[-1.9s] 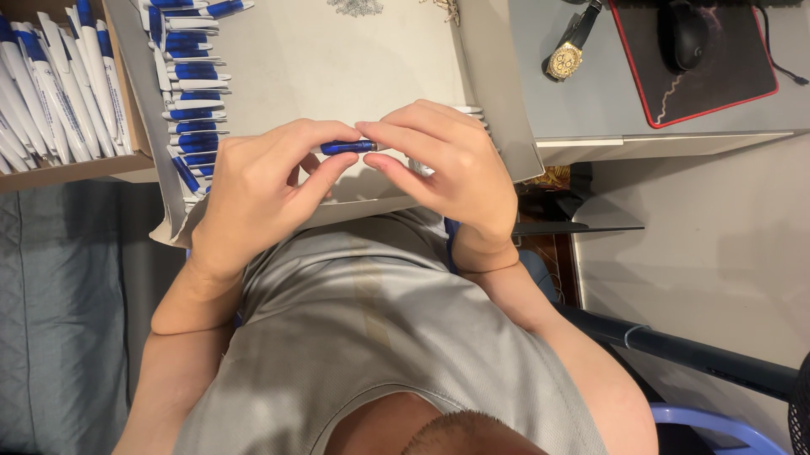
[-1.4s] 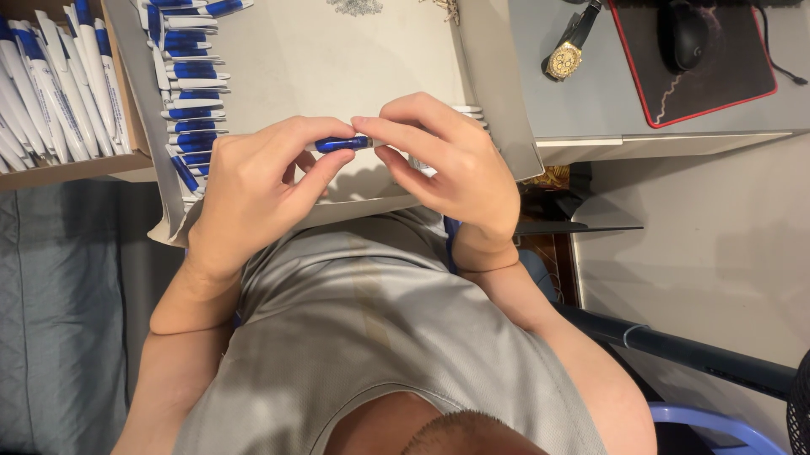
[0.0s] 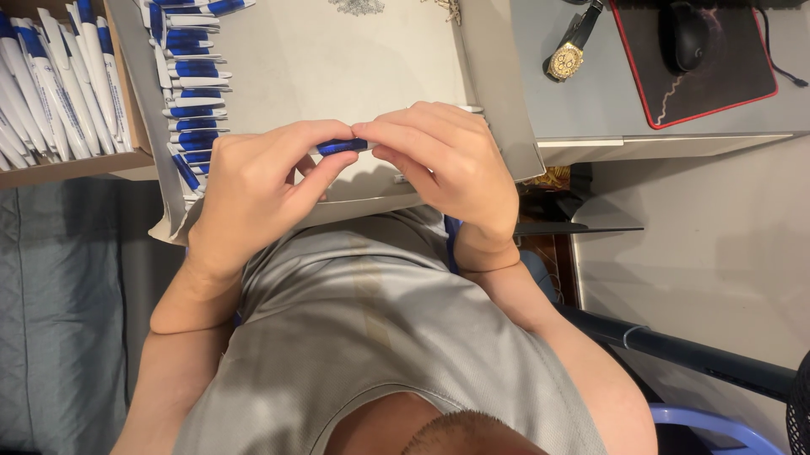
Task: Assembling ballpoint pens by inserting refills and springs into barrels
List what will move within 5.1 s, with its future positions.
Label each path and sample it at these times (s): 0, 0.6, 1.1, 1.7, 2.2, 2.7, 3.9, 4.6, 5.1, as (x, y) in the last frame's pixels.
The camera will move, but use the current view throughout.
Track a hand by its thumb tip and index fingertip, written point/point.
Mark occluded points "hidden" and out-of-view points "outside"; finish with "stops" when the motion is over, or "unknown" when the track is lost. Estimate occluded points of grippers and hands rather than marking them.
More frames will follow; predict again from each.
white ballpoint pen with blue top: (357, 145) (357, 148) (358, 152) (359, 125) (364, 132) (367, 144) stops
left hand: (352, 151)/(347, 137) (354, 153)/(357, 138) (357, 155)/(362, 141) (316, 130)/(317, 130) (313, 143)/(333, 125) (320, 158)/(340, 133) (320, 160)/(340, 132) (322, 153)/(334, 123) (294, 149)/(328, 121)
right hand: (378, 140)/(361, 132) (376, 144)/(361, 132) (375, 142)/(371, 144) (422, 120)/(417, 116) (438, 112)/(422, 111) (447, 120)/(425, 122) (453, 133)/(449, 162) (457, 122)/(440, 149) (448, 121)/(433, 141)

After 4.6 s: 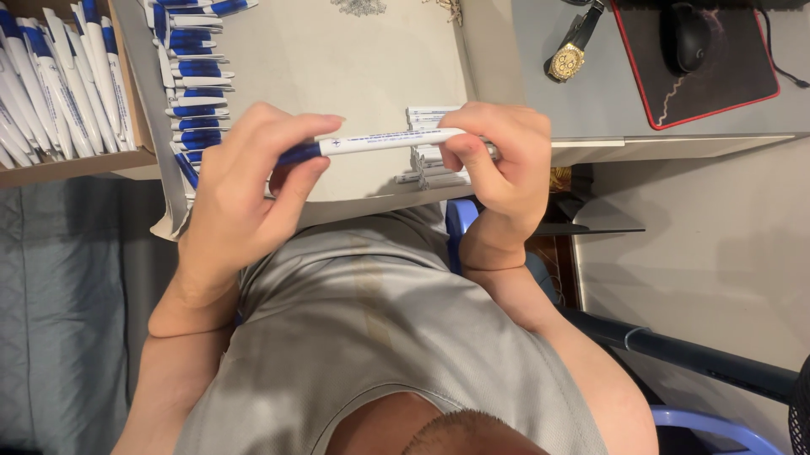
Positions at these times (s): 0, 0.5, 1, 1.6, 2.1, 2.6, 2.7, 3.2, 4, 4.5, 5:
white ballpoint pen with blue top: (370, 143) (368, 146) (367, 147) (360, 157) (348, 141) (356, 153) stops
left hand: (323, 155)/(334, 126) (295, 152)/(329, 124) (313, 153)/(327, 132) (311, 164)/(315, 147) (297, 146)/(300, 137) (306, 157)/(316, 152) (308, 159)/(316, 149) (315, 167)/(316, 146) (296, 150)/(319, 153) (305, 154)/(320, 155) (321, 169)/(319, 143)
right hand: (456, 125)/(440, 151) (448, 124)/(432, 144) (454, 130)/(444, 160) (451, 139)/(467, 180) (428, 149)/(421, 126) (435, 135)/(428, 145) (435, 137)/(430, 150) (437, 140)/(451, 160) (423, 144)/(434, 134) (424, 135)/(432, 140) (429, 129)/(431, 135)

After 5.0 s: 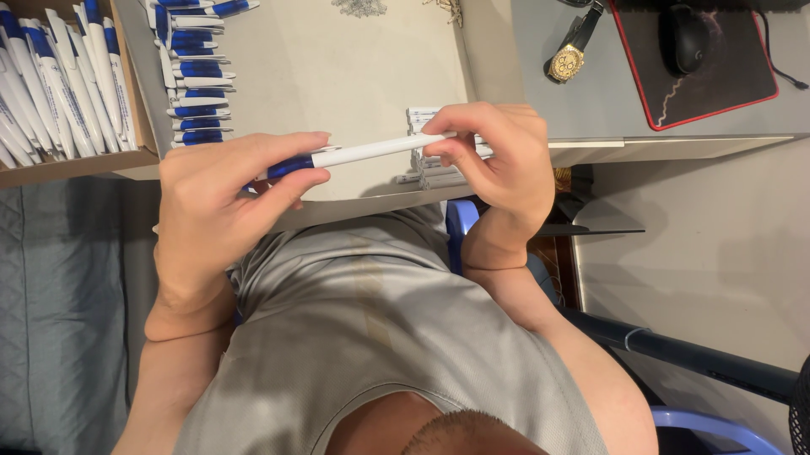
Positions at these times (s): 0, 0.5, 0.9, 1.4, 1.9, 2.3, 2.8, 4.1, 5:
left hand: (324, 170)/(321, 145) (332, 174)/(331, 154) (329, 167)/(330, 151) (324, 167)/(318, 146) (324, 175)/(320, 154) (302, 177)/(298, 157) (310, 160)/(308, 149) (298, 154)/(306, 142) (312, 163)/(309, 153)
right hand: (431, 131)/(433, 137) (446, 124)/(442, 152) (444, 126)/(439, 154) (437, 114)/(438, 118) (428, 119)/(437, 115) (415, 125)/(429, 121) (423, 126)/(431, 125) (420, 140)/(419, 136) (440, 152)/(453, 162)

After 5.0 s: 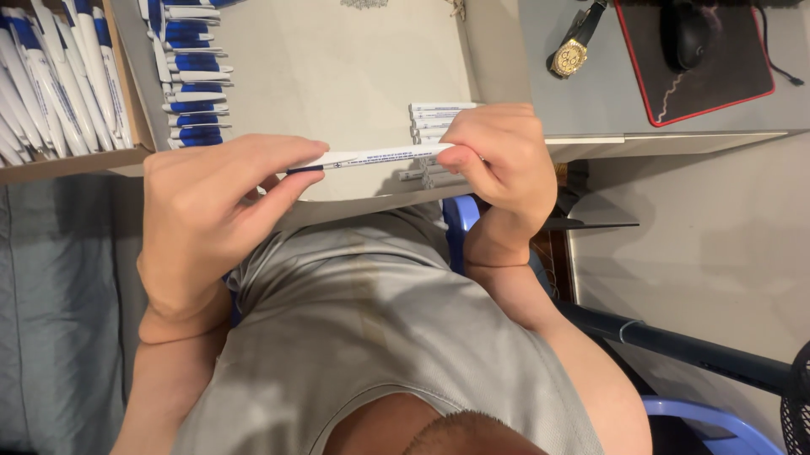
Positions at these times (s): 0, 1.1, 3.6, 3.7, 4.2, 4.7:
left hand: (318, 163)/(316, 153) (309, 164)/(309, 150) (20, 13)/(23, 11) (28, 14)/(25, 13) (40, 17)/(21, 0) (29, 10)/(41, 14)
right hand: (450, 152)/(460, 161) (429, 162)/(435, 164) (463, 126)/(450, 140) (463, 125)/(449, 141) (466, 129)/(448, 143) (453, 119)/(445, 137)

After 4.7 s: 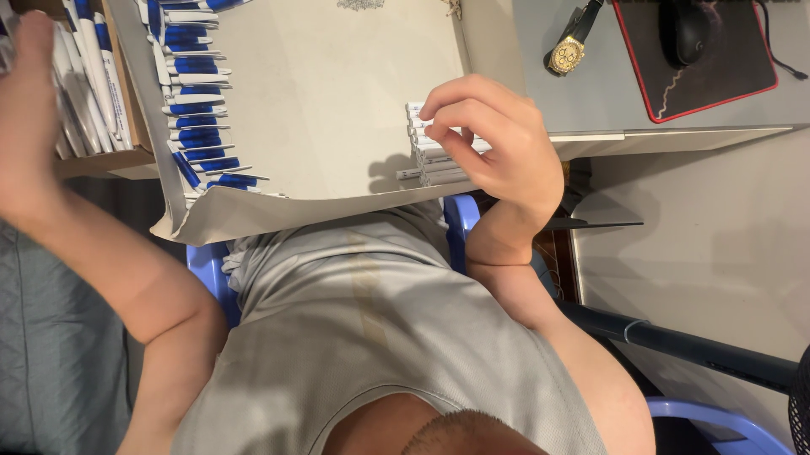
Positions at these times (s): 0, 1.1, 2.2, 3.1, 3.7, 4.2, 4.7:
left hand: (34, 17)/(46, 22) (276, 148)/(278, 135) (261, 188)/(258, 201) (309, 159)/(283, 156) (390, 95)/(382, 102) (400, 78)/(384, 71) (303, 16)/(286, 18)
right hand: (447, 116)/(438, 133) (448, 96)/(438, 107) (465, 103)/(432, 129) (452, 104)/(420, 124) (411, 125)/(401, 111) (413, 122)/(407, 128) (418, 119)/(401, 129)

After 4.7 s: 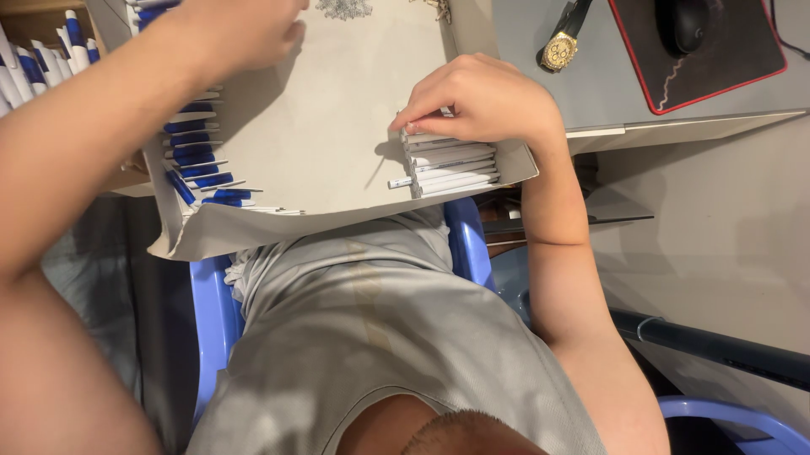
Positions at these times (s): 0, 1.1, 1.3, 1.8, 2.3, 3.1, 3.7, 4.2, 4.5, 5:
thin white ink refill: (406, 123) (406, 122) (406, 120) (407, 121) (406, 120) (398, 113) (388, 114) (385, 119) (387, 119) (393, 130)
left hand: (296, 26)/(279, 29) (310, 49)/(288, 26) (308, 50)/(284, 30) (298, 43)/(272, 48) (279, 48)/(290, 52) (294, 57)/(321, 42) (324, 85)/(336, 92) (332, 98)/(307, 121) (332, 99)/(308, 126) (328, 125)/(329, 140)
right hand: (411, 122)/(395, 132) (405, 122)/(401, 134) (404, 122)/(403, 134) (405, 122)/(403, 133) (404, 122)/(402, 133) (404, 124)/(410, 134) stops

